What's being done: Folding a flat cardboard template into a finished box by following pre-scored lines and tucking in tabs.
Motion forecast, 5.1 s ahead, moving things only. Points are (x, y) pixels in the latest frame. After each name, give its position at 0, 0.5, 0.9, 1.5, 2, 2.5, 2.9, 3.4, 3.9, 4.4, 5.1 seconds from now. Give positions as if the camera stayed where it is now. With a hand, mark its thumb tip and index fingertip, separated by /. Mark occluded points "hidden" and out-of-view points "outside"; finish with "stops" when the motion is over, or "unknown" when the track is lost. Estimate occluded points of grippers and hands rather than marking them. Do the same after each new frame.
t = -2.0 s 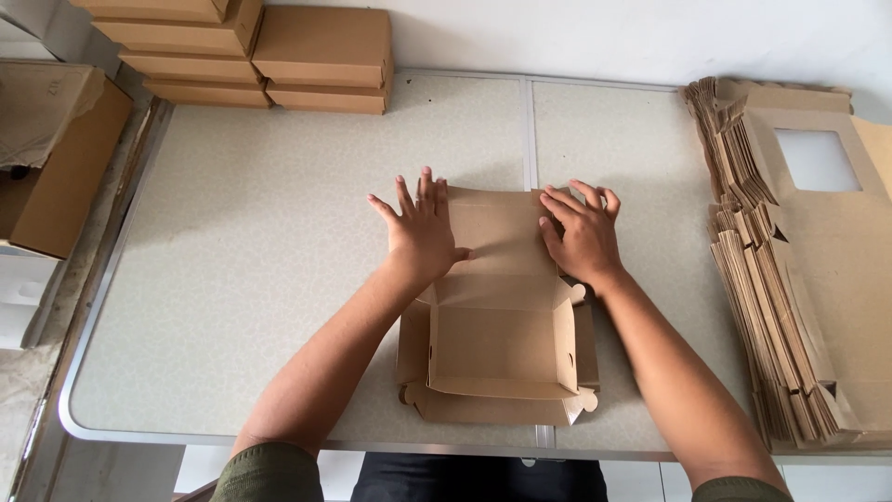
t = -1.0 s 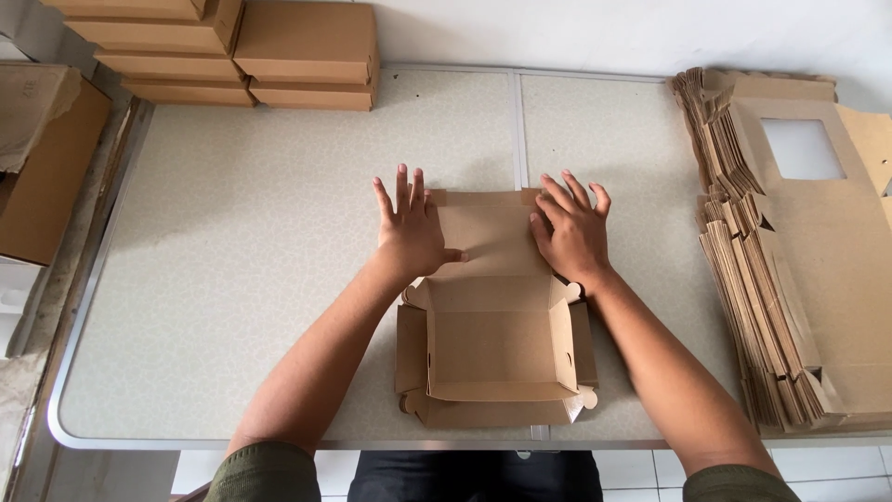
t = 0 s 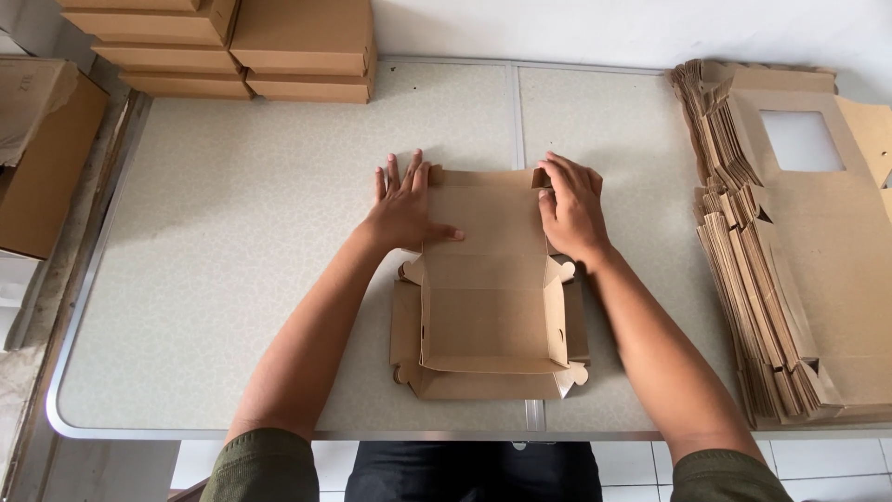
left hand: (466, 241)/(426, 167) (448, 201)/(435, 178) (430, 195)/(438, 181) (441, 197)/(441, 185) (447, 198)/(451, 199) (445, 199)/(449, 200) (445, 197)/(449, 201) (446, 197)/(451, 199) (445, 199)/(451, 198) (450, 197)/(455, 176) (474, 214)/(478, 211)
right hand: (542, 192)/(540, 163) (535, 187)/(544, 183) (538, 187)/(541, 185) (534, 195)/(538, 199) (532, 194)/(530, 192) (517, 195)/(518, 195) (479, 181)/(489, 188) (499, 185)/(511, 185) (543, 197)/(553, 187) (538, 207)/(550, 190) (546, 212)/(554, 191)

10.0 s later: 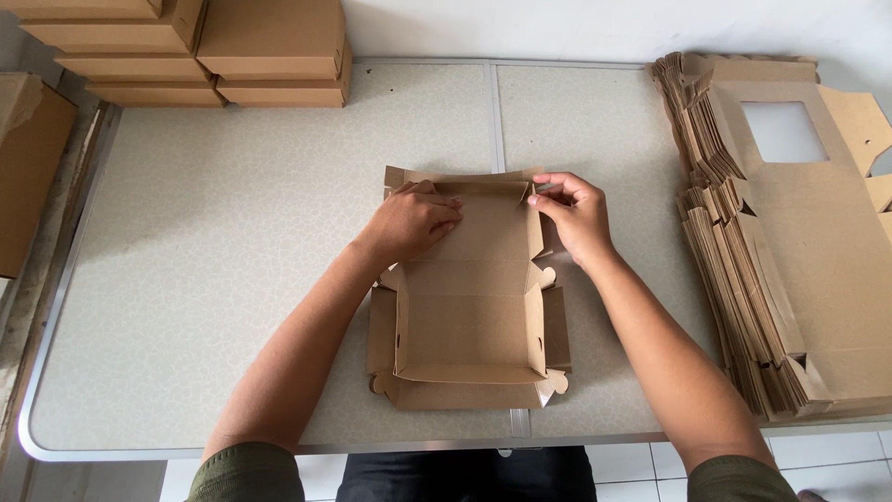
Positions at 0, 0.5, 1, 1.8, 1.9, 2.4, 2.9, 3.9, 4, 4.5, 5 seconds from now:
left hand: (452, 225)/(459, 216) (470, 220)/(470, 209) (515, 190)/(506, 191) (514, 205)/(513, 208) (513, 207)/(510, 210) (506, 203)/(503, 207) (513, 219)/(520, 212) (392, 196)/(384, 215) (392, 197)/(385, 212) (395, 197)/(394, 199) (394, 192)/(396, 198)
right hand: (528, 200)/(534, 176) (535, 194)/(533, 185) (535, 194)/(536, 185) (534, 195)/(533, 188) (533, 193)/(535, 187) (541, 192)/(534, 176) (524, 197)/(525, 183) (530, 193)/(526, 179) (527, 195)/(525, 181) (460, 208)/(453, 195) (439, 205)/(408, 171)

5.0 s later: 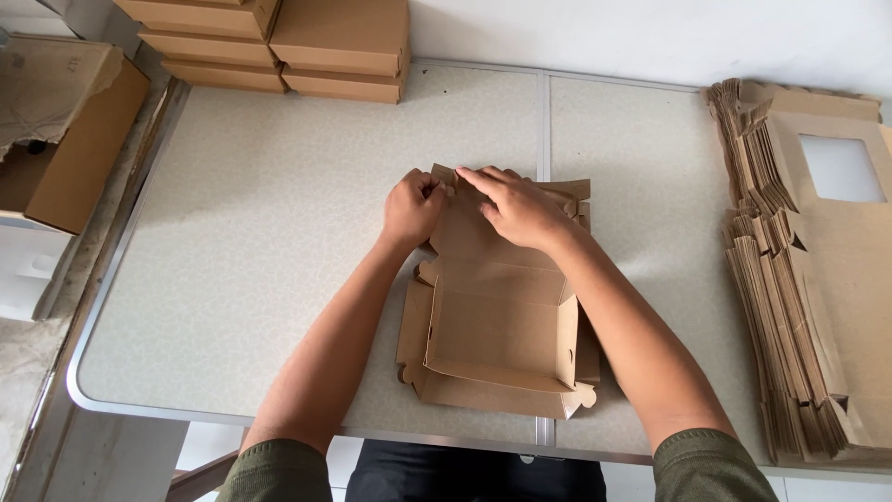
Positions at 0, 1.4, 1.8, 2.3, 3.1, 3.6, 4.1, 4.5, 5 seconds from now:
right hand: (485, 207)/(459, 171) (480, 215)/(458, 188) (479, 218)/(457, 191) (480, 222)/(454, 192) (481, 220)/(456, 187) (481, 216)/(454, 195) (485, 215)/(455, 197) (483, 219)/(457, 194) (480, 225)/(452, 195)

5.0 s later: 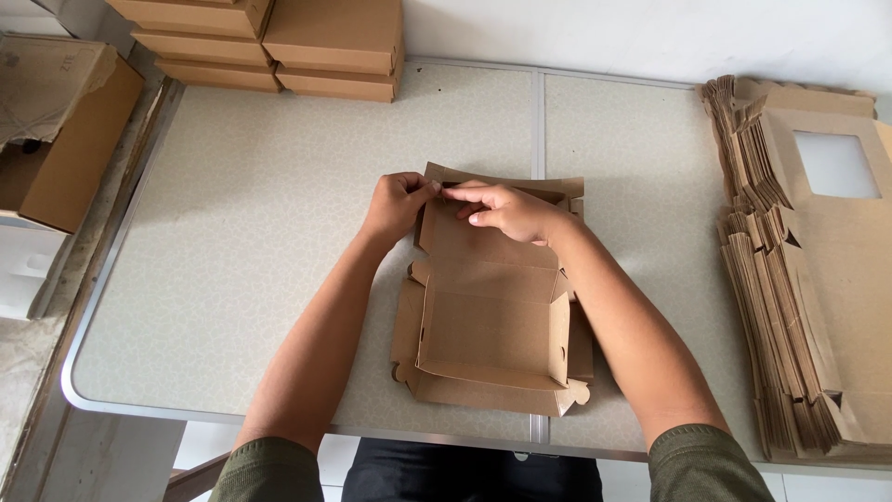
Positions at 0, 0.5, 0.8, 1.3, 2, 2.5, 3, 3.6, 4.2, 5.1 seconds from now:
right hand: (474, 222)/(445, 192) (474, 219)/(447, 192) (472, 222)/(445, 205) (476, 215)/(446, 191) (473, 225)/(445, 191) (473, 224)/(444, 199) (473, 226)/(443, 195) (448, 206)/(449, 194) stops

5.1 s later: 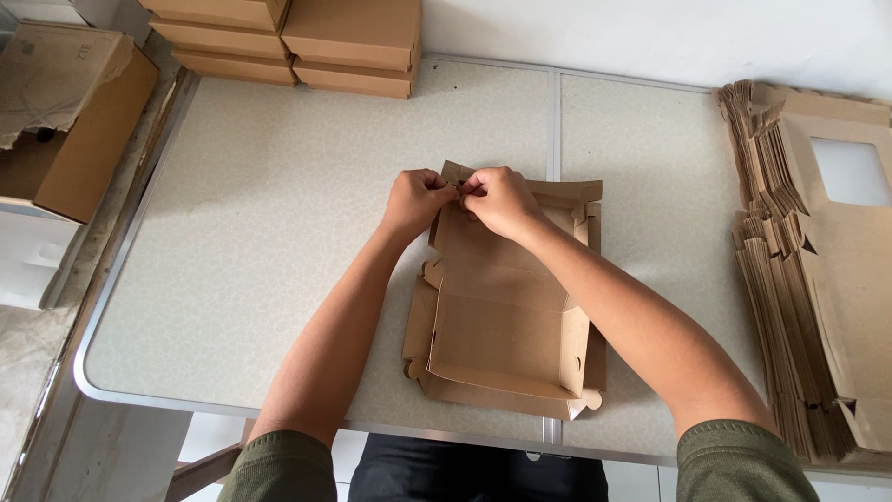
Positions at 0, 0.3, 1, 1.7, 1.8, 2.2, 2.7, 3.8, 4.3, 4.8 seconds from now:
right hand: (464, 202)/(462, 197) (466, 199)/(464, 196) (462, 187)/(462, 194) (466, 194)/(469, 203) (468, 194)/(468, 201) (487, 181)/(484, 183) (470, 199)/(466, 195) (468, 198)/(460, 191) (466, 197)/(459, 203) (465, 198)/(459, 203)

